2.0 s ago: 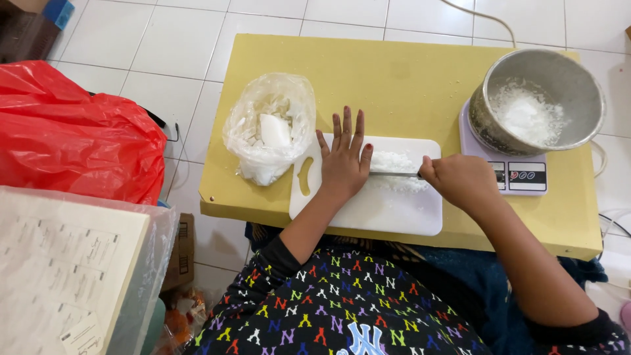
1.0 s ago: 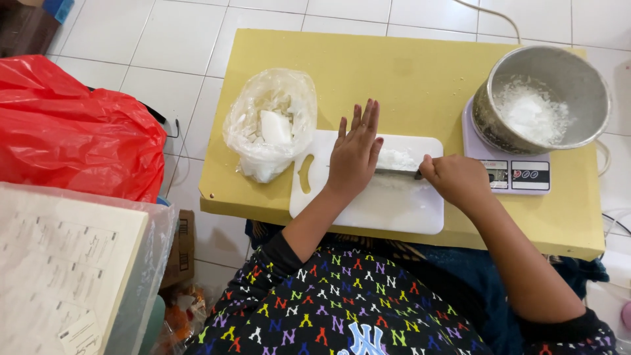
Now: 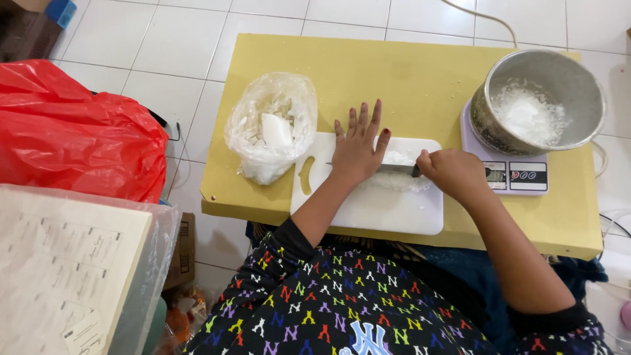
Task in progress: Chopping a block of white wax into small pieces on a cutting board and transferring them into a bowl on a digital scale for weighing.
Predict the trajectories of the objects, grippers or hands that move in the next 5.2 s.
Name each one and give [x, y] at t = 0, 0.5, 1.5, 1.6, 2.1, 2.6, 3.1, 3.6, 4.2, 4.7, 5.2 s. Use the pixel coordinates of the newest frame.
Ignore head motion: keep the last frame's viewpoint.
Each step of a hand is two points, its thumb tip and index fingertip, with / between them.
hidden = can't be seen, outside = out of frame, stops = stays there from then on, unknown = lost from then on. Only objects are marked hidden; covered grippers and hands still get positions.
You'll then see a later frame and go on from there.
kitchen knife with red and black handle: [402, 170] [401, 172] [378, 196] [390, 194] [444, 183] [420, 185] [420, 189] [419, 204] [407, 189] [405, 150] [411, 155]
pile of chopped white wax: [395, 172] [395, 172] [395, 172] [395, 172] [395, 172] [382, 171] [377, 176] [376, 172] [376, 168] [382, 174] [382, 174]
left hand: [390, 130]/[379, 102] [389, 133]/[380, 104] [361, 147]/[364, 104] [356, 148]/[359, 104] [351, 141]/[346, 104] [349, 144]/[346, 104] [330, 138]/[330, 99] [319, 132]/[319, 97] [307, 124]/[314, 97] [299, 126]/[300, 95] [306, 132]/[304, 93]
right hand: [419, 156]/[426, 176] [424, 159]/[430, 177] [388, 196]/[402, 218] [400, 196]/[411, 217] [459, 199]/[451, 213] [429, 196]/[430, 212] [436, 192]/[437, 212] [439, 192]/[451, 214] [425, 178]/[433, 193] [425, 142]/[433, 160] [431, 147]/[437, 164]

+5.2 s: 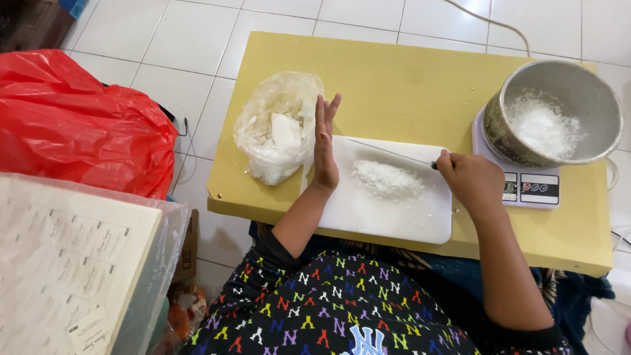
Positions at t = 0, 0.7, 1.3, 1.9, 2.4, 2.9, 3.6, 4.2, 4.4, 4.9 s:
kitchen knife with red and black handle: [421, 162] [415, 177] [412, 171] [415, 173] [415, 175] [415, 176] [417, 174] [423, 178] stops
left hand: [319, 135]/[318, 95] [383, 144]/[380, 101] [386, 142]/[375, 110] [387, 139]/[375, 110] [389, 139]/[376, 109] [390, 140]/[377, 110] [389, 140]/[377, 111] [404, 137]/[394, 105] [403, 142]/[393, 111] [398, 139]/[385, 111]
right hand: [442, 155]/[447, 172] [429, 184]/[437, 185] [426, 168]/[439, 179] [428, 160]/[437, 179] [430, 161]/[437, 183] [431, 162]/[438, 184] [433, 160]/[441, 183] [446, 164]/[451, 188] [446, 171]/[452, 194] [444, 165]/[453, 188]

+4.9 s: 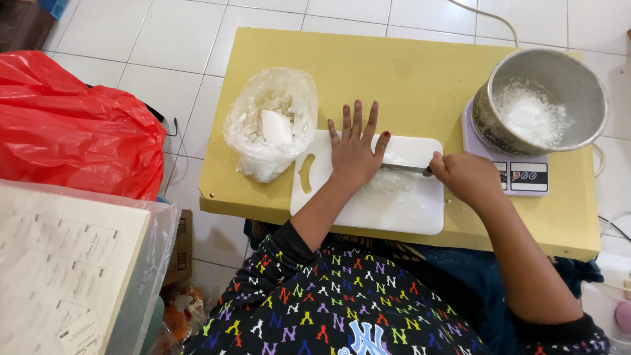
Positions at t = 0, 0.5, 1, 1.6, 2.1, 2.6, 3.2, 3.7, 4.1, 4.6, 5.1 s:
kitchen knife with red and black handle: [413, 170] [411, 168] [407, 165] [403, 171] [400, 169] [400, 167] [401, 166] [396, 155] [402, 169] [399, 164] [401, 164]
left hand: [388, 132]/[375, 104] [385, 130]/[373, 102] [383, 125]/[372, 94] [374, 130]/[364, 101] [373, 129]/[359, 101] [370, 126]/[357, 99] [368, 124]/[356, 98] [363, 116]/[351, 89] [368, 127]/[356, 98] [363, 129]/[351, 104] [364, 127]/[351, 102]
right hand: [434, 156]/[444, 179] [431, 155]/[439, 178] [432, 156]/[437, 178] [425, 158]/[433, 181] [423, 157]/[432, 176] [423, 155]/[430, 174] [422, 152]/[430, 170] [415, 145]/[425, 163] [416, 179]/[427, 182] [411, 171]/[429, 174] [412, 154]/[430, 171]

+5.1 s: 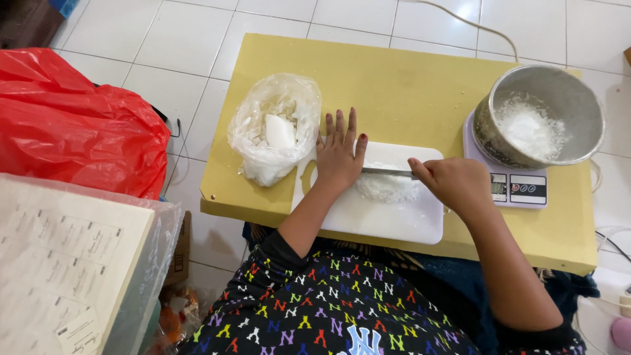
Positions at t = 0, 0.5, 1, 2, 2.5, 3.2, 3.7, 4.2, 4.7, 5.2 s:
kitchen knife with red and black handle: [401, 173] [401, 177] [397, 167] [400, 182] [399, 183] [400, 207] [399, 202] [400, 189] [401, 183] [404, 180]
left hand: [365, 135]/[353, 110] [368, 135]/[358, 106] [364, 127]/[353, 99] [368, 138]/[357, 110] [363, 139]/[353, 113] [362, 163]/[355, 125] [367, 163]/[360, 128] [369, 149]/[358, 117] [362, 145]/[352, 116] [351, 140]/[342, 111]
right hand: [413, 162]/[429, 181] [425, 167]/[430, 185] [422, 158]/[431, 178] [427, 173]/[431, 189] [426, 174]/[429, 189] [427, 199]/[437, 220] [425, 194]/[433, 216] [429, 179]/[432, 196] [428, 173]/[433, 187] [431, 167]/[436, 182]

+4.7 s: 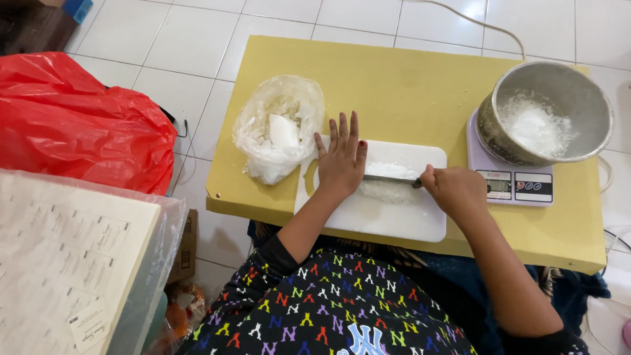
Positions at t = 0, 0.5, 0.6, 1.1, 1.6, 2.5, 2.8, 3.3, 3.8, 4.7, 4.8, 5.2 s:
kitchen knife with red and black handle: [404, 180] [407, 177] [408, 179] [405, 214] [442, 193] [442, 196] [465, 187] [532, 207] [551, 214] [522, 191] [524, 189] [563, 185]
white plastic cutting board: [372, 188] [372, 188] [372, 188] [372, 188] [373, 191] [379, 192] [385, 181] [434, 141] [451, 122] [465, 117] stops
pile of chopped white wax: [387, 182] [387, 182] [387, 182] [387, 182] [387, 182] [389, 185] [399, 170] [445, 128] [469, 109] [486, 103] [487, 103] [461, 112]
left hand: [365, 142]/[355, 114] [353, 137]/[344, 109] [347, 137]/[337, 106] [303, 180]/[295, 170] [310, 184]/[297, 175] [306, 172]/[305, 163] [301, 159]/[303, 147] [338, 116]/[339, 101] [365, 93]/[363, 78] [383, 81]/[381, 65] [383, 80]/[381, 66] [385, 78]/[384, 61]
right hand: [431, 171]/[436, 185] [435, 164]/[439, 180] [434, 167]/[440, 183] [426, 203]/[435, 232] [449, 203]/[454, 217] [460, 214]/[447, 230] [472, 212]/[476, 227] [550, 234]/[557, 243] [570, 238]/[590, 255] [544, 213]/[547, 222] [546, 211]/[552, 226] [584, 209]/[591, 225]

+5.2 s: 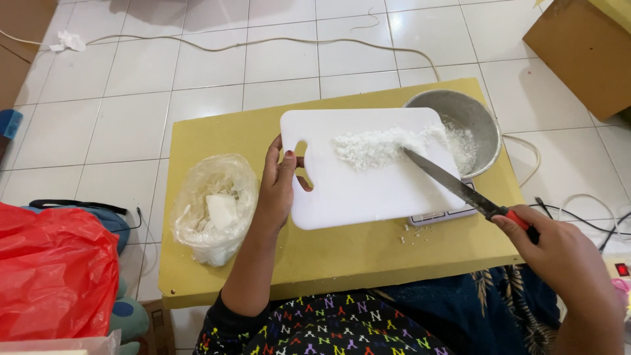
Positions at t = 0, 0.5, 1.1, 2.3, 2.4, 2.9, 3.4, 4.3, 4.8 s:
kitchen knife with red and black handle: [477, 201] [476, 193] [428, 209] [383, 191] [398, 189] [439, 194] [475, 181] [468, 167] [458, 152]
pile of chopped white wax: [382, 148] [385, 148] [389, 144] [397, 143] [403, 142] [419, 137] [409, 131] [467, 142] [467, 142]
right hand: [498, 222]/[511, 231] [497, 215]/[495, 228] [450, 225]/[457, 242] [405, 209]/[411, 226] [421, 209]/[427, 228] [460, 217]/[455, 238] [493, 205]/[486, 228] [483, 188]/[471, 206] [473, 172]/[460, 187]

